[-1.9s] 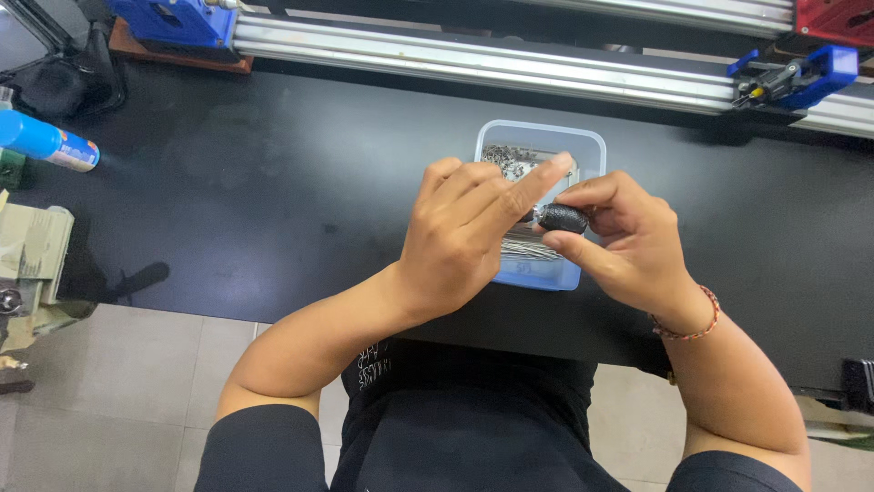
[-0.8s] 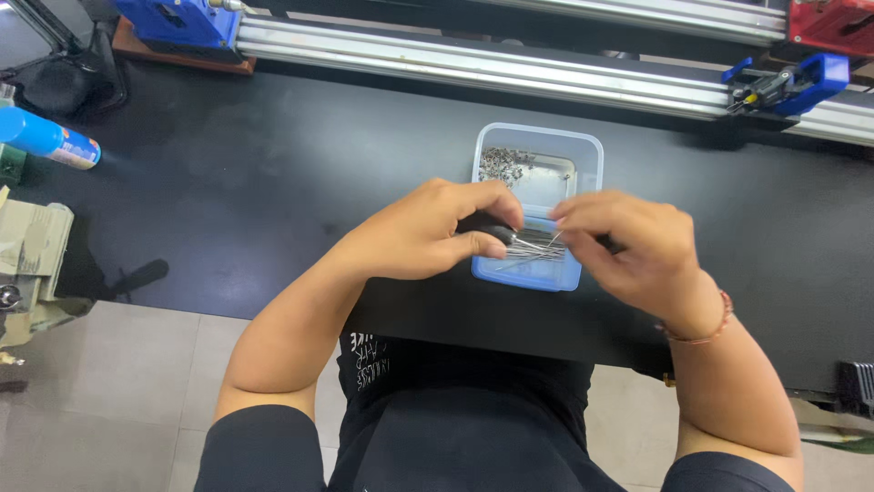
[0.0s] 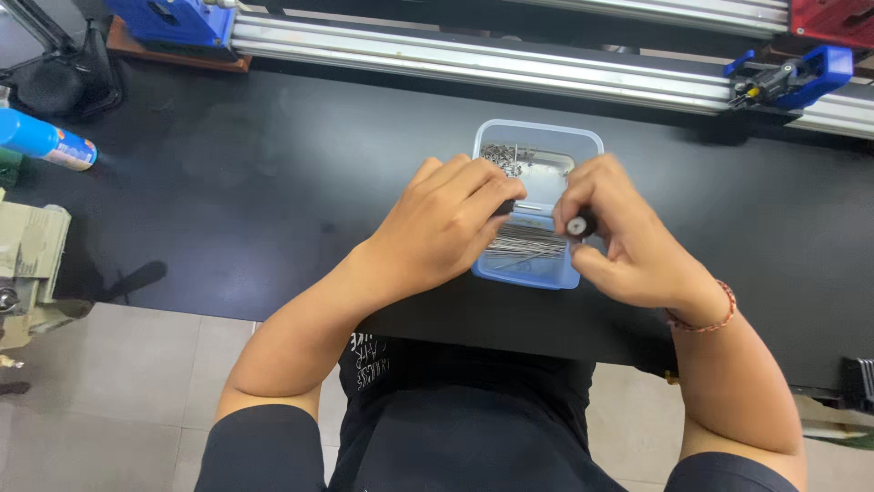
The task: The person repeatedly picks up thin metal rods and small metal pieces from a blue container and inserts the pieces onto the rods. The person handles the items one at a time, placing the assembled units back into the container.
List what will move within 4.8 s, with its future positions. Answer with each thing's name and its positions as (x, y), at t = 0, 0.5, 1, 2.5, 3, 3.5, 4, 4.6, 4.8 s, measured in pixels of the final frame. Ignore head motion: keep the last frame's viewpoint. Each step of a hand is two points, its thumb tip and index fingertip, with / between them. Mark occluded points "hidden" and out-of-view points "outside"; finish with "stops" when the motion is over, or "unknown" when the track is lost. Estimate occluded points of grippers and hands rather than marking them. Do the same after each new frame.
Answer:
black tool handle with metal pin: (503, 208) (507, 205) (502, 207) (491, 200) (499, 203) (497, 216) (500, 211) (477, 174) (470, 163)
black oval winding knob: (582, 224) (543, 207) (550, 209) (550, 211) (546, 214) (590, 219) (596, 214) (603, 209) hidden
thin metal rod: (522, 213) (519, 194) (522, 207) (522, 216) (528, 216) (534, 216) (540, 221) hidden hidden
left hand: (504, 215)/(523, 192) (501, 208)/(519, 187) (508, 221)/(523, 188) (481, 210)/(526, 202) (483, 207)/(534, 199) (515, 239)/(531, 150) (514, 233)/(533, 163) (485, 168)/(515, 153) (477, 170)/(499, 160)
right hand: (575, 233)/(563, 223) (554, 227)/(551, 198) (551, 229)/(539, 195) (551, 236)/(562, 189) (578, 193)/(553, 193) (559, 238)/(568, 206) (545, 221)/(535, 212) (556, 203)/(560, 182) (525, 225)/(531, 224)

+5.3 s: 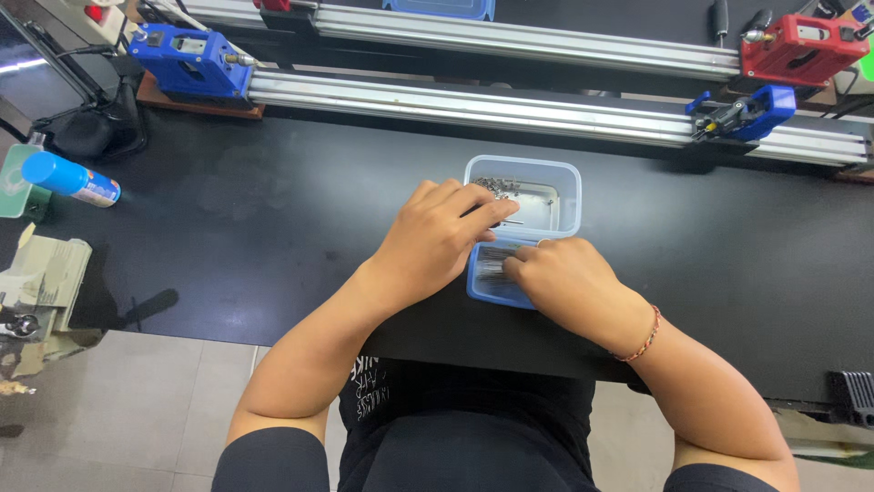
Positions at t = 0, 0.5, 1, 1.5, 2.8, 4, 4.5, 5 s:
black tool handle with metal pin: (481, 219) (489, 221) (488, 223) (473, 243) (513, 200) (503, 211) stops
black oval winding knob: hidden hidden hidden (590, 246) (577, 210) (563, 205) (556, 207) (532, 216)
thin metal rod: hidden hidden hidden (524, 248) (533, 161) (519, 168) (515, 170) (516, 185)
left hand: (491, 228)/(514, 204) (490, 231)/(513, 198) (490, 232)/(514, 197) (497, 250)/(515, 227) (518, 212)/(535, 185) (507, 219)/(522, 193) stops
right hand: (529, 273)/(531, 279) (521, 271)/(529, 274) (522, 272)/(525, 269) (544, 241)/(544, 242) (574, 225)/(576, 193) (574, 209)/(557, 205) (562, 216)/(556, 198) (543, 227)/(535, 213)

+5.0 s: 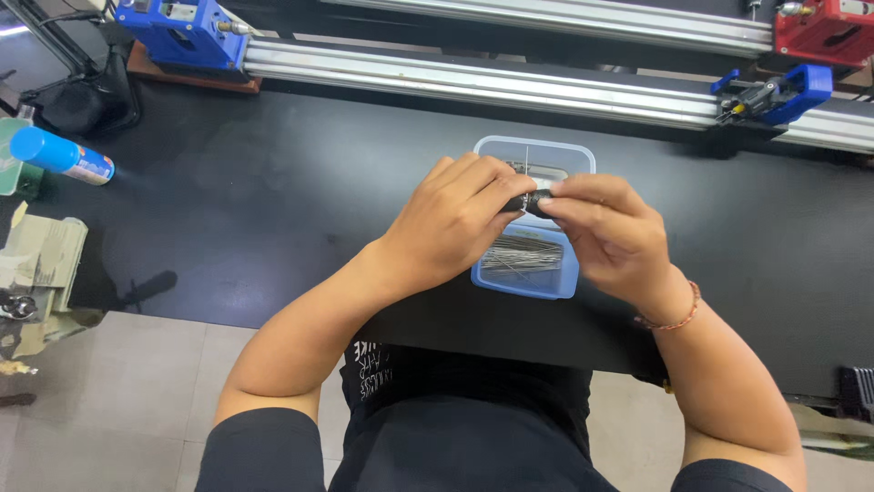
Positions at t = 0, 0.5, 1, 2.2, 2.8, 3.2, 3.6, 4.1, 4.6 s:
black tool handle with metal pin: (513, 204) (514, 210) (513, 207) (518, 214) (519, 214) (505, 206) (507, 206) (502, 199) (498, 194)
black oval winding knob: (542, 204) (560, 211) (555, 213) (558, 219) (566, 221) (562, 227) (571, 236) (583, 249) hidden
thin metal rod: (527, 171) (534, 208) (534, 222) (532, 221) (538, 218) (534, 207) (535, 208) hidden hidden
left hand: (516, 207)/(534, 181) (526, 221)/(531, 188) (519, 209)/(534, 194) (513, 206)/(546, 155) (503, 190)/(546, 164) (514, 224)/(535, 154) (517, 218)/(538, 166) (474, 169)/(503, 145) (496, 203)/(519, 176)
right hand: (554, 215)/(546, 202) (557, 237)/(547, 191) (551, 240)/(562, 188) (569, 204)/(562, 254) (545, 234)/(561, 204) (557, 223)/(549, 199) (553, 214)/(543, 205) (540, 221)/(545, 221) (535, 261)/(542, 266)

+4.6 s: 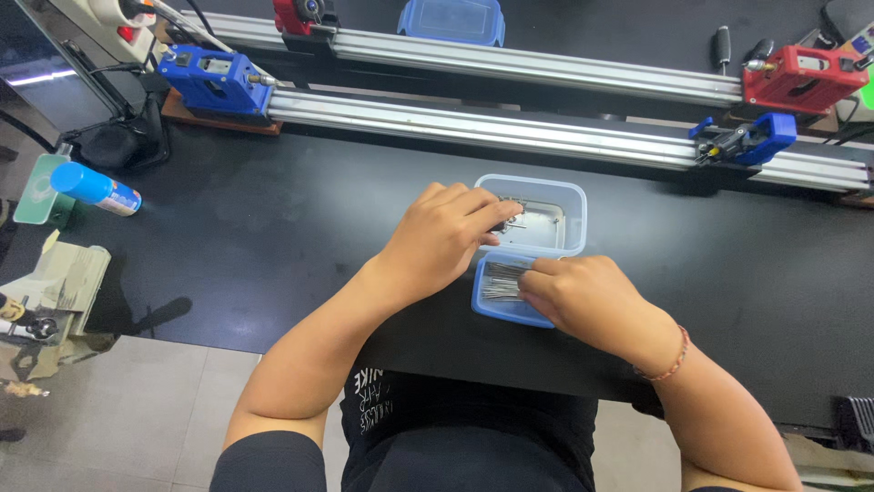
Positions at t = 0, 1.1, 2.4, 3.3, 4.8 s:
black tool handle with metal pin: (497, 225) (505, 266) (504, 227) (523, 228) (500, 233)
thin metal rod: hidden (550, 252) (517, 197) (542, 254) hidden
left hand: (495, 234)/(516, 209) (526, 288)/(543, 265) (508, 230)/(519, 212) (532, 239)/(546, 215) (518, 243)/(544, 222)
right hand: (533, 289)/(540, 293) (556, 246)/(540, 258) (566, 245)/(563, 226) (564, 256)/(549, 229) (575, 222)/(559, 294)

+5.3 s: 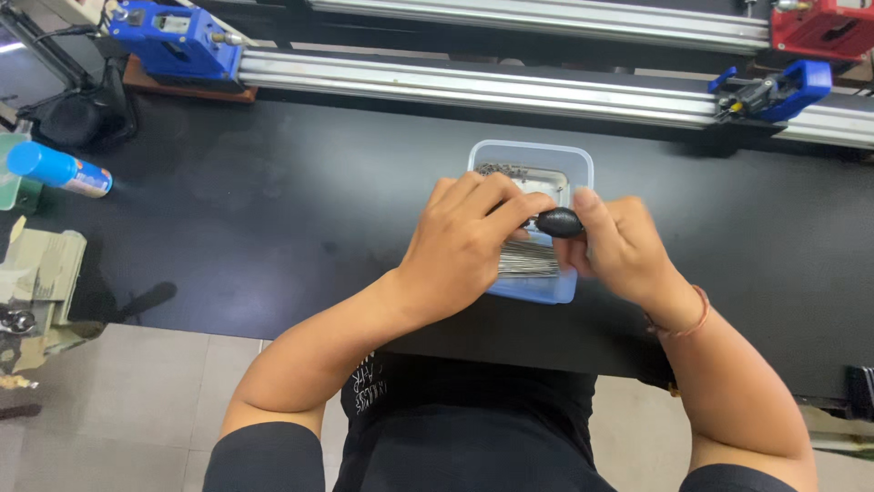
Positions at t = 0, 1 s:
black tool handle with metal pin: (524, 221) (481, 181)
left hand: (525, 223)/(552, 198) (487, 195)/(507, 144)
right hand: (578, 191)/(567, 272) (539, 269)/(539, 273)

